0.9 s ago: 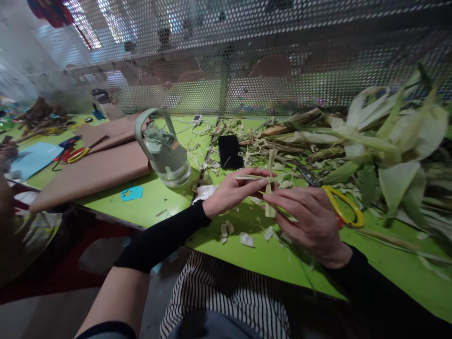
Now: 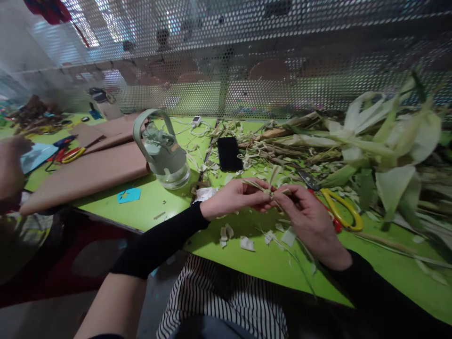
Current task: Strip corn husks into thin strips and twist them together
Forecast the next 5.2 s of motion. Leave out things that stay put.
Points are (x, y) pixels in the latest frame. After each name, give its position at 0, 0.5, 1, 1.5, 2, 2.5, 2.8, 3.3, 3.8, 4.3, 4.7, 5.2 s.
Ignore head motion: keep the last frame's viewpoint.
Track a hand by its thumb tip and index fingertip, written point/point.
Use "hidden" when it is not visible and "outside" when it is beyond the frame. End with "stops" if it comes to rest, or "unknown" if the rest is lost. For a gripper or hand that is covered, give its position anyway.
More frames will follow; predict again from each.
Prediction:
small corn husk strip bundle: (269, 190) (264, 188) (268, 193) (270, 189) (272, 200) (273, 197) (272, 199) (274, 196) (274, 201) (272, 201) (269, 197) (271, 200)
left hand: (281, 194)/(273, 192) (267, 189)/(265, 185) (267, 195)/(268, 191) (275, 189)/(271, 185) (275, 209)/(272, 204) (280, 197)/(266, 199) (274, 198)/(266, 201) (276, 213)/(269, 210) (275, 187)/(275, 209) (275, 185)/(271, 208) (268, 181)/(267, 199) (270, 203)/(271, 198)
right hand: (273, 193)/(272, 195) (266, 197)/(266, 198) (270, 207)/(263, 211) (273, 202)/(273, 207) (274, 196)/(277, 196) (274, 197)/(286, 189) (274, 202)/(275, 200) (269, 199)/(275, 186) (278, 201)/(274, 200) (275, 199)/(272, 197) (272, 201)/(270, 204) (274, 204)/(269, 208)

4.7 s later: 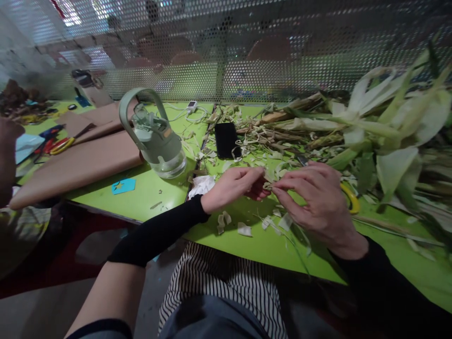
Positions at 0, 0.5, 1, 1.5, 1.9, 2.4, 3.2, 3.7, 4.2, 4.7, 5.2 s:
small corn husk strip bundle: (268, 183) (271, 186) (267, 190) (271, 189) (273, 188) (269, 192) (273, 189) (280, 190) (284, 187) (276, 185) (275, 182)
left hand: (269, 166)/(267, 185) (269, 189)/(270, 184) (267, 193)/(270, 190) (268, 194)/(273, 189) (270, 189)/(275, 186) (272, 193)/(274, 193) (272, 197)/(269, 182) (273, 196)/(275, 187) (272, 188)/(281, 185) (289, 202)/(277, 193) (286, 182)/(272, 201)
right hand: (272, 187)/(270, 190) (274, 189)/(268, 193) (277, 190)/(266, 194) (279, 189)/(275, 191) (280, 190)/(276, 196) (274, 196)/(271, 203) (272, 183)/(273, 190) (288, 172)/(276, 174) unknown

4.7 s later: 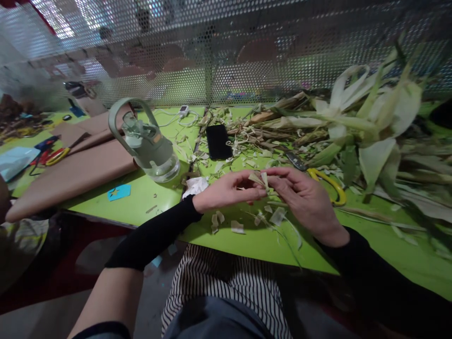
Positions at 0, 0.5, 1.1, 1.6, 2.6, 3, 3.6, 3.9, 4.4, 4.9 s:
small corn husk strip bundle: (263, 182) (261, 179) (264, 185) (269, 192) (266, 180) (272, 185) (267, 181) (267, 180) (272, 182) (265, 178)
left hand: (273, 197)/(265, 189) (271, 178)/(261, 197) (271, 179)/(267, 183) (281, 200)/(271, 195) (267, 177)/(253, 178) (266, 191)/(252, 179) (268, 188)/(262, 185) (259, 182)/(255, 195) (264, 186)/(256, 202) (267, 186)/(259, 182)
right hand: (265, 176)/(257, 174) (264, 177)/(265, 179) (274, 175)/(276, 176) (275, 175)/(276, 177) (255, 189)/(257, 177) (255, 188)/(257, 186) (265, 172)/(264, 178) (252, 190)/(257, 179) (259, 185)/(267, 183) (269, 172)/(266, 177)

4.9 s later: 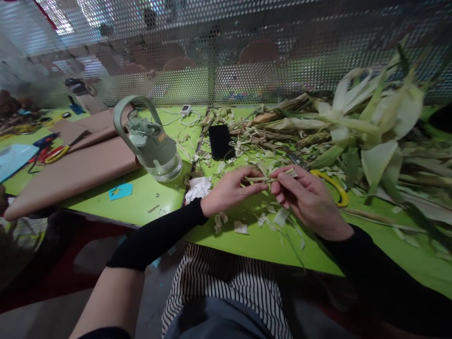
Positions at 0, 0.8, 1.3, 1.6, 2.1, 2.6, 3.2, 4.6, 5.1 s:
small corn husk strip bundle: (269, 179) (263, 179) (264, 181) (265, 185) (266, 186) (271, 195) (273, 206) (262, 195) (263, 177)
left hand: (270, 187)/(263, 182) (270, 183)/(251, 188) (273, 190)/(261, 181) (271, 194)/(264, 188) (273, 194)/(267, 188) (284, 204)/(268, 200) (271, 207)/(272, 206) (272, 201)/(268, 198) (272, 182)/(259, 167)
right hand: (274, 173)/(271, 178) (262, 185)/(266, 192) (263, 186)/(274, 199) (263, 185)/(284, 204) (276, 185)/(291, 207) (274, 183)/(291, 207) (266, 183)/(267, 186) (270, 196)/(286, 214) (266, 190)/(272, 201)

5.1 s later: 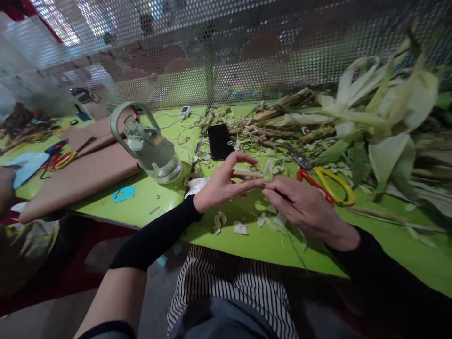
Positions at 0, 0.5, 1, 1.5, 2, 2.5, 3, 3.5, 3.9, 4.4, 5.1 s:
small corn husk strip bundle: (260, 176) (257, 173) (258, 174) (262, 183) (258, 185) (261, 190) (254, 180) stops
left hand: (268, 181)/(257, 167) (261, 177)/(250, 169) (264, 177)/(258, 175) (265, 178)/(264, 180) (269, 188)/(254, 200) (266, 196)/(257, 196) (264, 183)/(261, 182) (268, 188)/(256, 188) (265, 194)/(255, 197) (264, 194)/(255, 199) (268, 187)/(255, 184)
right hand: (263, 189)/(270, 201) (257, 182)/(264, 194) (256, 179)/(264, 194) (261, 171)/(267, 190) (258, 178)/(279, 197) (263, 178)/(282, 195) (262, 178)/(269, 193) (259, 181)/(261, 194) (257, 185)/(262, 201) (259, 182)/(264, 198) (256, 180)/(264, 195)

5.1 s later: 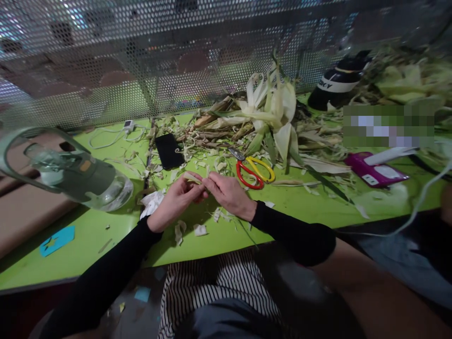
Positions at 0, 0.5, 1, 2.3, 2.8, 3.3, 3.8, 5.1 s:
right hand: (201, 179)/(213, 190) (202, 180)/(213, 191) (203, 178)/(211, 192) (198, 183)/(204, 197) (202, 177)/(209, 190) stops

